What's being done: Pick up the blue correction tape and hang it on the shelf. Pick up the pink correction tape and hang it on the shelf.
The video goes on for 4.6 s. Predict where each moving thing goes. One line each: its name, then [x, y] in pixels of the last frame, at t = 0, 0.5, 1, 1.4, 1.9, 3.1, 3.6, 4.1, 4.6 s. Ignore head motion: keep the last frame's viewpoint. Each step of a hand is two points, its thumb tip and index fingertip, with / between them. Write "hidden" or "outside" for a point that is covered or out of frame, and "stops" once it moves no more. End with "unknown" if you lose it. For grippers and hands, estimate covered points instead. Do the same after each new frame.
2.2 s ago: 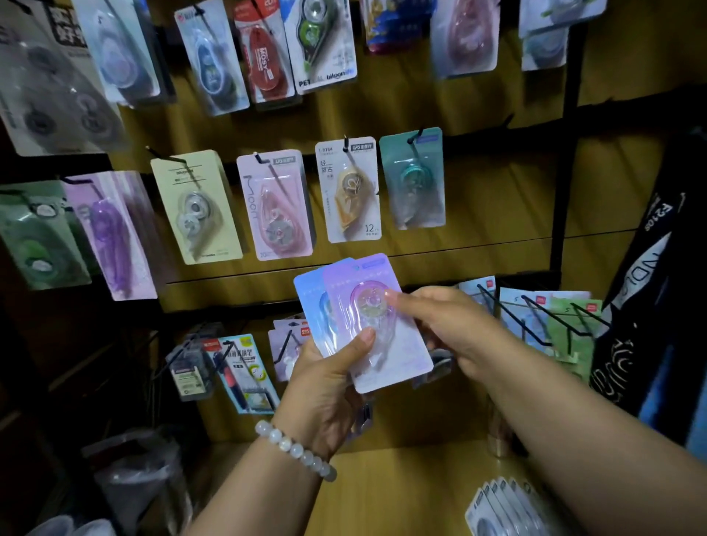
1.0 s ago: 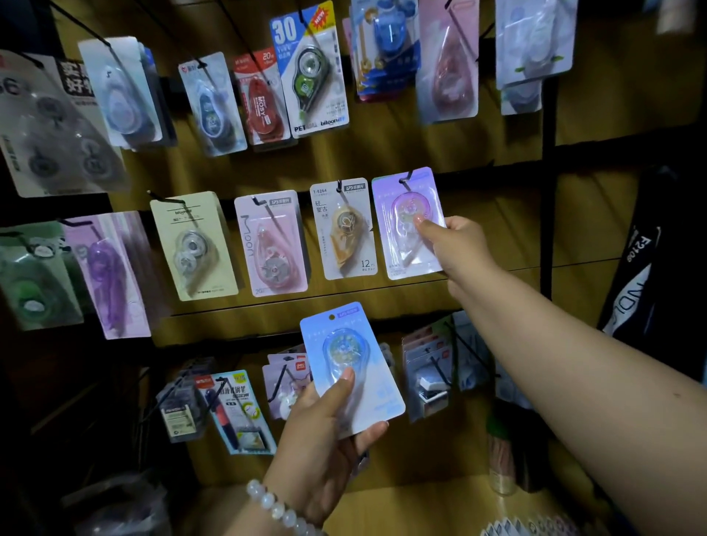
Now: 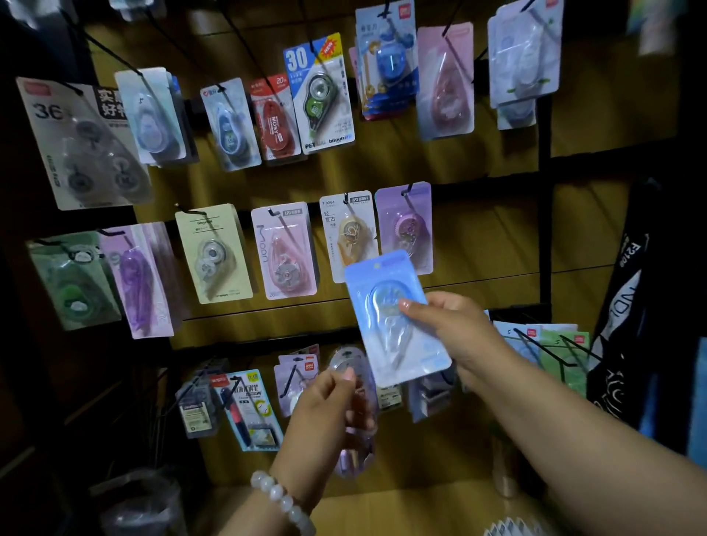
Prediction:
blue gradient correction tape pack: [397, 317] [422, 227] [407, 234] stops
blue correction tape on white card: [476, 535] [476, 535] [476, 535] [476, 535] [476, 535] outside outside outside outside
left hand: [351, 371]/[361, 394] [359, 393]/[359, 409] [366, 407]/[367, 420] [367, 416]/[365, 431] [403, 482]/[398, 492] outside outside outside outside
right hand: [397, 305]/[400, 312] [425, 213]/[429, 225] [411, 221]/[415, 234] [421, 247]/[425, 262] [433, 406]/[444, 432] outside outside outside outside

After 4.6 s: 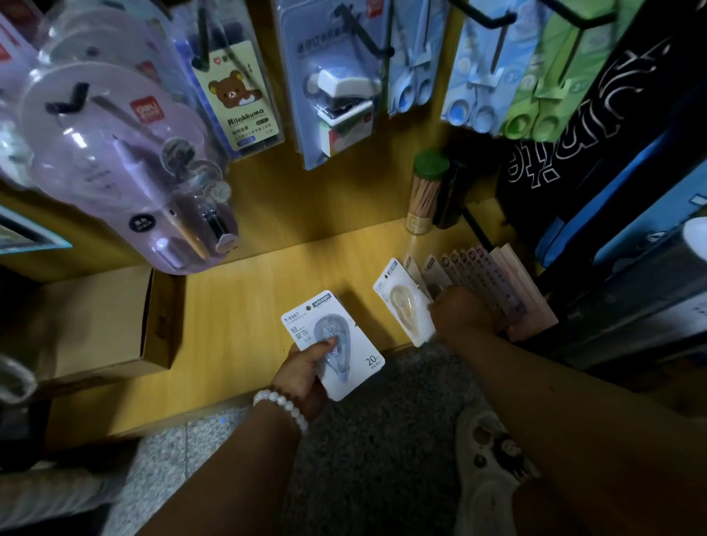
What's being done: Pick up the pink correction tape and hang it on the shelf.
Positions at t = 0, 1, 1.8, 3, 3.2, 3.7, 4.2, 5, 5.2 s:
pink correction tape on white card: hidden [433, 287] [403, 279] hidden hidden hidden hidden hidden hidden
orange correction tape on white card: [404, 302] [331, 328] [321, 337] [298, 360] [301, 345] hidden hidden hidden hidden
left hand: [338, 341]/[338, 329] [324, 318]/[333, 312] [320, 323]/[331, 321] [344, 348]/[355, 299] [387, 324]/[383, 251] unknown
right hand: [431, 301]/[441, 301] [417, 285]/[422, 301] [422, 281]/[430, 287] [423, 329]/[417, 330] [472, 305]/[442, 295] unknown

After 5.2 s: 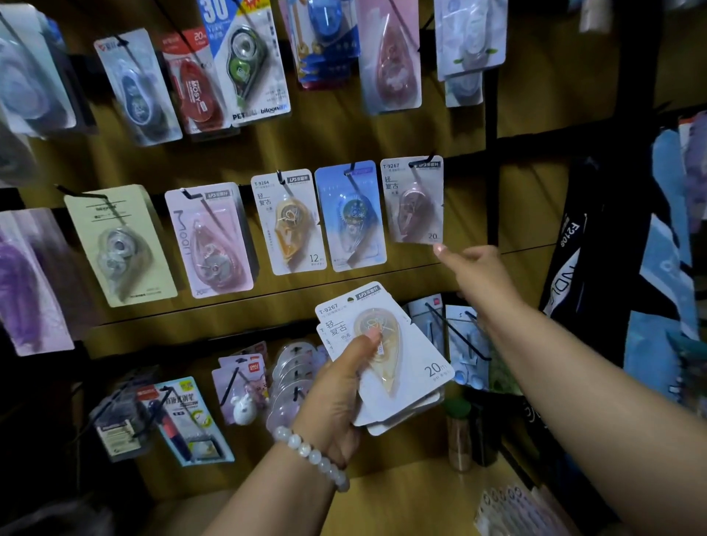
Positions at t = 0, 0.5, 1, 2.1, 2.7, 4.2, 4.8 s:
blue correction tape on white card: hidden hidden hidden hidden [346, 382] [373, 382] [394, 387]
orange correction tape on white card: [383, 351] [393, 341] [447, 208] [414, 209] [414, 209] hidden hidden
orange correction tape on white card: hidden [351, 381] [371, 357] [370, 368] [401, 350] [407, 214] [407, 214]
left hand: [385, 335]/[390, 337] [365, 332]/[391, 333] [375, 334]/[386, 335] [363, 335]/[377, 339] [360, 349]/[373, 345] [366, 354]/[376, 352] [353, 360]/[374, 361]
right hand: [433, 238]/[455, 250] [388, 327]/[393, 336] [449, 201]/[447, 214] [382, 305]/[396, 325] [403, 333]/[405, 342] [422, 246]/[438, 261] [394, 366]/[402, 384]

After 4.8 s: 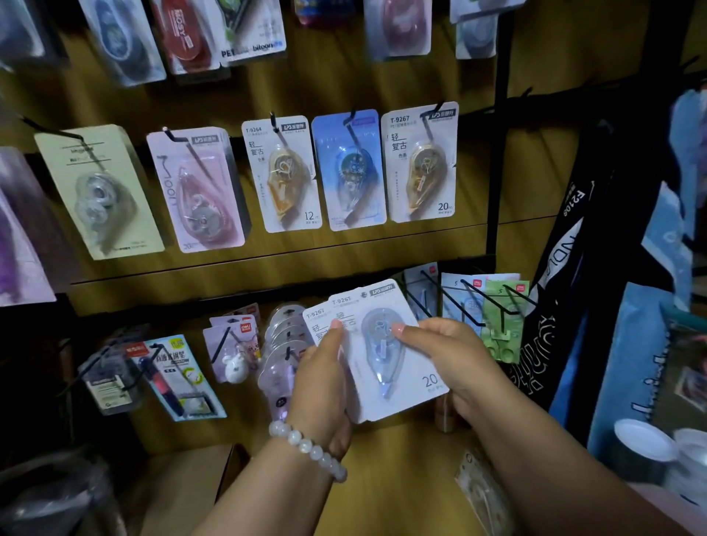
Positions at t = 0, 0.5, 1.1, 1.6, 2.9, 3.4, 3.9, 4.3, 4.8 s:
blue correction tape on white card: [388, 348] [454, 178] [428, 166] [420, 168] [402, 165] hidden hidden hidden hidden
pink correction tape on white card: [329, 337] [361, 347] [366, 350] [368, 351] [455, 155] [425, 168] [416, 166] [426, 167] [426, 167]
left hand: [348, 319]/[369, 323] [357, 334]/[356, 327] [361, 334]/[363, 325] [361, 335]/[364, 326] [357, 331]/[358, 337] [363, 338]/[361, 346] [356, 353]/[353, 358] [358, 380]/[354, 381] [398, 443]/[391, 439]
right hand: [389, 327]/[397, 345] [469, 162]/[471, 176] [442, 149]/[447, 163] [423, 215]/[425, 231] [467, 137]/[490, 102] [437, 157]/[444, 137] [410, 187]/[433, 150] [418, 256]/[442, 220] [453, 390]/[465, 381]

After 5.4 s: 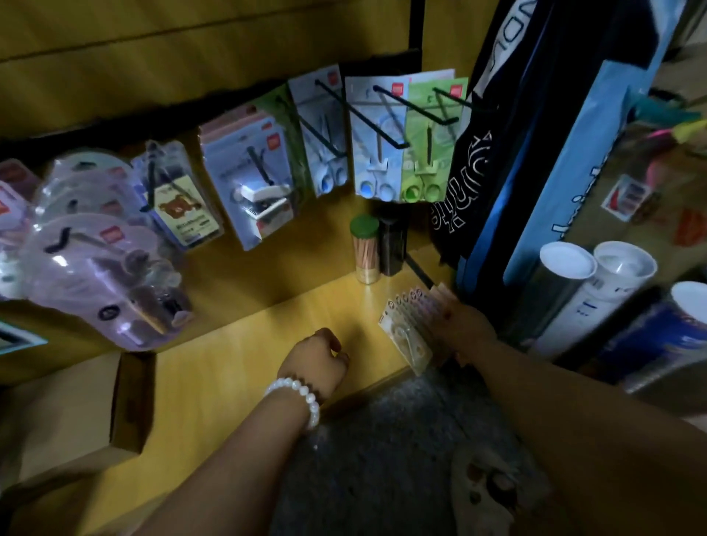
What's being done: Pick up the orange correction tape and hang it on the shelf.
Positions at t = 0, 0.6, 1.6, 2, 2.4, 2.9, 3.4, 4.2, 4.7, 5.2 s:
purple cartoon correction tape pack: hidden hidden hidden [417, 308] [417, 308] [414, 310] [415, 319] [336, 316] [368, 410] hidden
yellow cartoon correction tape pack: hidden hidden [413, 327] [391, 317] [334, 331] [324, 346] [326, 353] [289, 355] [297, 364] [319, 264]
pink cartoon correction tape pack: hidden hidden hidden hidden [344, 382] [336, 396] [344, 401] [320, 413] [336, 443] [350, 399]
bunch of yellow cartoon correction tape packs: [405, 337] [392, 340] [334, 361] [319, 366] [300, 369] [362, 377] [365, 384] [348, 402] [371, 405] [437, 414]
left hand: [345, 348]/[338, 344] [349, 369]/[345, 368] [345, 363]/[345, 352] [332, 365]/[331, 358] [290, 336]/[320, 335] [326, 344]/[330, 337] [328, 351]/[333, 345] [309, 351]/[311, 335] [335, 353]/[339, 320] [340, 259]/[354, 240]
right hand: [424, 315]/[433, 294] [418, 336]/[432, 338] [434, 333]/[451, 335] [417, 326]/[422, 331] [356, 335]/[360, 349] [413, 306]/[416, 313] [445, 326]/[445, 321] [384, 304]/[391, 316] [380, 322]/[395, 336] [473, 158]/[449, 146]

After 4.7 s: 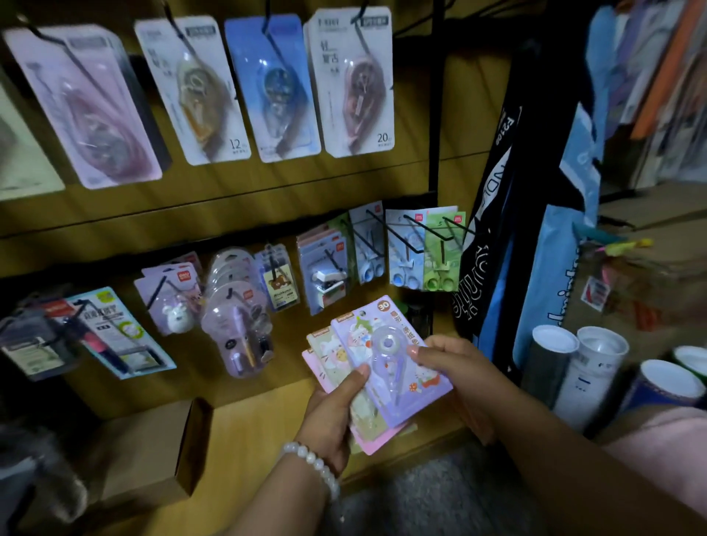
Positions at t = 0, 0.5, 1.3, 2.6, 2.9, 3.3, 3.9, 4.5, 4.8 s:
purple cartoon correction tape pack: [391, 359] [447, 247] [464, 43] outside stops
yellow cartoon correction tape pack: [348, 381] [385, 296] [406, 146] [363, 198] [418, 154] [475, 24] [439, 54] [436, 16] [436, 16]
pink cartoon correction tape pack: [370, 440] [382, 376] [384, 309] [359, 313] [354, 268] [370, 248] [374, 255] [367, 264] [375, 263]
bunch of yellow cartoon correction tape packs: [395, 410] [420, 369] [424, 301] hidden hidden [420, 283] [421, 287] [374, 308] [350, 318]
left hand: [373, 371]/[375, 359] [381, 299]/[387, 298] [390, 226]/[400, 231] [362, 233]/[375, 242] [363, 239]/[375, 241] [377, 221]/[386, 227] [382, 227]/[391, 235] [375, 238]/[379, 246] [354, 226]/[377, 245]
right hand: [401, 349]/[411, 365] [440, 261]/[433, 255] [460, 61]/[459, 62] [366, 240]/[376, 247] [417, 194]/[412, 196] [475, 42]/[472, 46] [441, 62]/[445, 81] [372, 222]/[383, 249] [376, 248]/[385, 252]

